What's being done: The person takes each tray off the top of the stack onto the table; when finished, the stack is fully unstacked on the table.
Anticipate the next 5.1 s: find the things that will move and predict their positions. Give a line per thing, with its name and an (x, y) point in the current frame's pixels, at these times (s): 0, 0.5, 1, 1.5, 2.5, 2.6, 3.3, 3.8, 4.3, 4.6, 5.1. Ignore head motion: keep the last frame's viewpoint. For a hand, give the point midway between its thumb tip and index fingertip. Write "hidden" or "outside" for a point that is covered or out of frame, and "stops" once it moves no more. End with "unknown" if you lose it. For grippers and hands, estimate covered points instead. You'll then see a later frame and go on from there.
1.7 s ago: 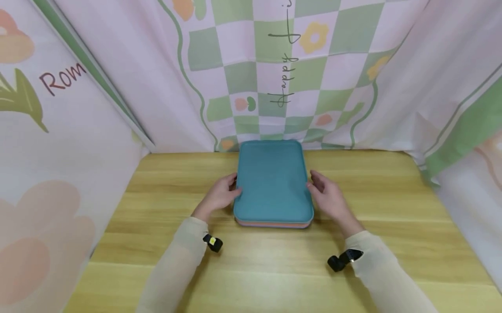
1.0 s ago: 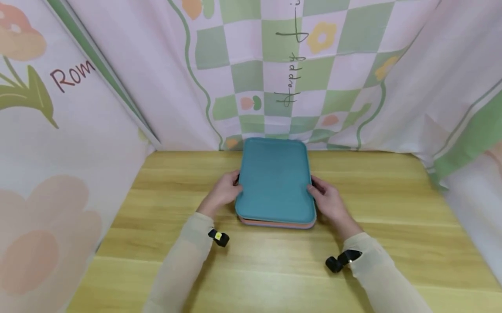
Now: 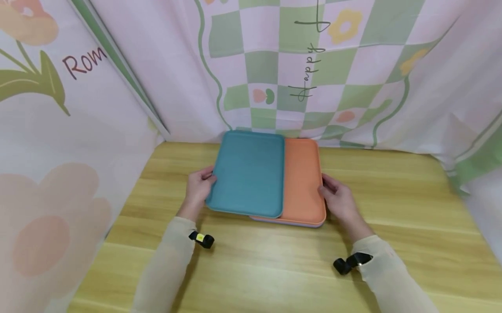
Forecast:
teal tray: (248, 172) (229, 171) (204, 171) (193, 173) (189, 175) stops
left hand: (226, 171) (205, 172) (183, 173) (172, 171) (166, 178) (165, 178) (170, 168) (204, 165) (235, 169) (249, 173) (260, 173)

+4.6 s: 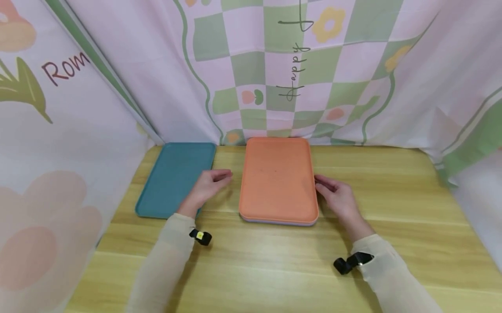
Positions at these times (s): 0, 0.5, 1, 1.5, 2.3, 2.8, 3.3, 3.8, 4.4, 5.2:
orange tray: (278, 178) (278, 178) (278, 179) (276, 179) (255, 177) (245, 178) (240, 177) stops
lavender tray: (278, 223) (278, 223) (278, 224) (276, 224) (252, 222) (242, 221) (236, 221) stops
left hand: (241, 174) (252, 174) (255, 177) (253, 177) (233, 176) (222, 174) (219, 174) stops
right hand: (326, 179) (325, 177) (324, 180) (321, 181) (298, 180) (288, 180) (282, 180) stops

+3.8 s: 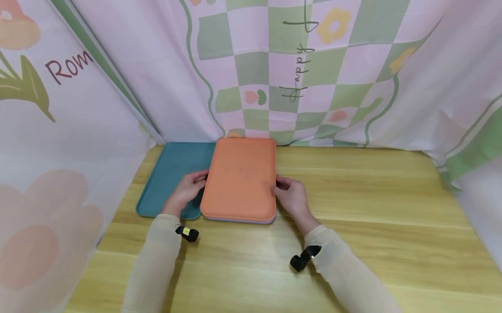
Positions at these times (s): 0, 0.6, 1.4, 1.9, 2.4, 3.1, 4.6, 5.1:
orange tray: (242, 177) (242, 177) (242, 176) (248, 177) (261, 177) (286, 178) (316, 184) (315, 184)
right hand: (283, 182) (284, 182) (284, 180) (292, 181) (305, 179) (332, 181) (358, 184) (361, 186)

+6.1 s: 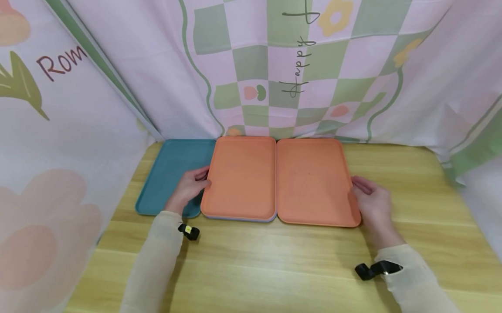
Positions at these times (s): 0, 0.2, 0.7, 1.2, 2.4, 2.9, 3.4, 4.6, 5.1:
right hand: (362, 181) (361, 179) (356, 174) (338, 171) (297, 172) (289, 172) (284, 175) (286, 173) (291, 173)

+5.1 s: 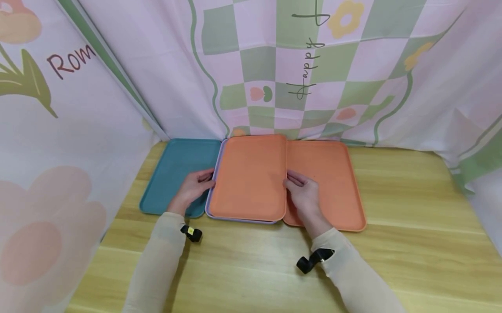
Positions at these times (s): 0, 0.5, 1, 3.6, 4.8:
orange tray: (251, 177) (260, 178) (274, 179) hidden (410, 187)
right hand: (296, 175) (304, 177) (320, 179) unknown

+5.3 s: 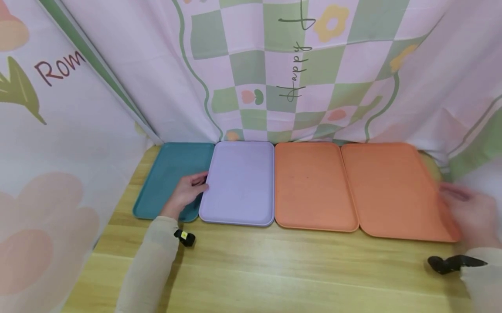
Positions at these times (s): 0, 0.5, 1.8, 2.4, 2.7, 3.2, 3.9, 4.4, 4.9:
right hand: (446, 187) (444, 185) (393, 170) (362, 169) (349, 168) (331, 168) (306, 170) (293, 171) (285, 174)

